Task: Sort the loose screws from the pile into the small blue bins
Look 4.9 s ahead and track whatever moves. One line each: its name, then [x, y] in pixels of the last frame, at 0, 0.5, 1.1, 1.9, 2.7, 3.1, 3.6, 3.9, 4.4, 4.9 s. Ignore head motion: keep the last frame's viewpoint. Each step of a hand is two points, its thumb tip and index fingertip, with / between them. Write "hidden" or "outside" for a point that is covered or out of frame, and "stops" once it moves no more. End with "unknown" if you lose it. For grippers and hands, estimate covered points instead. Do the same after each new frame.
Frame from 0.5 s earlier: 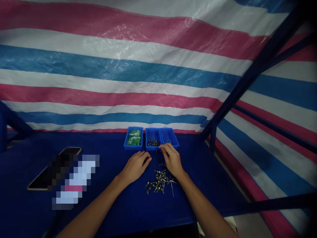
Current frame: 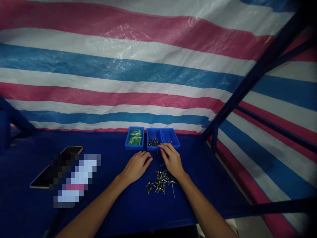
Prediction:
right hand: [163, 150]/[158, 145] [161, 151]/[156, 145] [161, 152]/[156, 145] [161, 150]/[160, 146] [151, 168]/[158, 166] [153, 163]/[157, 163] [153, 164]/[156, 163] [154, 161]/[155, 162] [157, 154]/[157, 158] [147, 175]/[153, 163]

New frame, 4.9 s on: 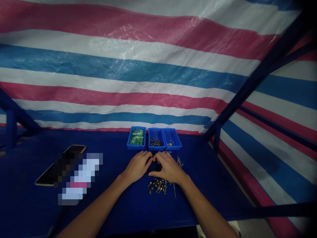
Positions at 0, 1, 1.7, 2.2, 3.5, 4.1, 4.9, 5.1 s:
right hand: [149, 175]/[155, 163] [155, 164]/[160, 161] [157, 158]/[160, 161] [157, 157]/[160, 158] [163, 153]/[155, 150] [164, 150]/[159, 153] [159, 153]/[158, 154] [161, 151]/[158, 151]

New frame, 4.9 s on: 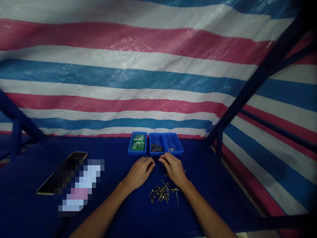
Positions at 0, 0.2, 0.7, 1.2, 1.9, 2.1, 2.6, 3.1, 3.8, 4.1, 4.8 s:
right hand: [161, 159]/[160, 160] [163, 158]/[159, 157] [162, 156]/[160, 156] [164, 157]/[163, 155] [166, 155]/[164, 157] [164, 155]/[164, 155] [167, 152]/[164, 148] [168, 152]/[164, 149] [166, 154]/[162, 150] [166, 152]/[166, 146] [167, 153]/[163, 150]

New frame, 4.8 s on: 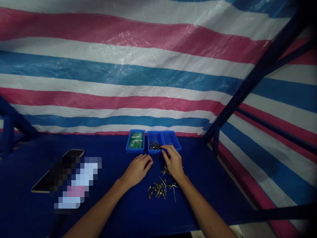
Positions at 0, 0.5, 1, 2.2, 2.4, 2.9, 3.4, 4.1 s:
right hand: [165, 150]/[161, 147] [159, 156]/[158, 156] [159, 157]/[160, 158] [163, 155]/[164, 157] [163, 156]/[165, 156] [158, 164]/[158, 161] [159, 162]/[158, 162] [162, 157]/[161, 155]

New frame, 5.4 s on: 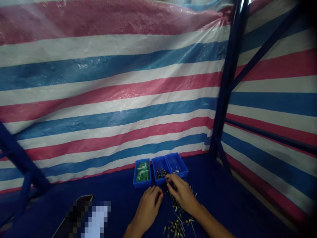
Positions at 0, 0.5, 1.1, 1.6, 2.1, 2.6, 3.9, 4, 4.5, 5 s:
small metal screw: hidden hidden [170, 179] [168, 188] [167, 185] [166, 181] [175, 178] [174, 178] hidden hidden
right hand: [169, 185]/[165, 178] [171, 181]/[165, 178] [172, 180]/[167, 178] [166, 186]/[170, 188] [166, 185]/[164, 178] [167, 182]/[165, 180] [172, 176]/[173, 180] [172, 177]/[172, 181] [174, 172]/[173, 175] [174, 173]/[173, 174]

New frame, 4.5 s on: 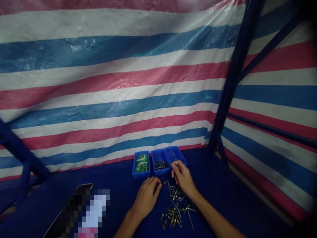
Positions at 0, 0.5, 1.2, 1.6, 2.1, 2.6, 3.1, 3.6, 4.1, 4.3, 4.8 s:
right hand: [173, 164]/[172, 167] [172, 165]/[172, 166] [172, 166]/[170, 167] [171, 168]/[168, 168] [171, 168]/[169, 168] [171, 167]/[170, 167] [171, 167]/[170, 166] [170, 168]/[171, 169] [170, 169]/[172, 170] [167, 176]/[169, 177] [164, 189]/[166, 187]

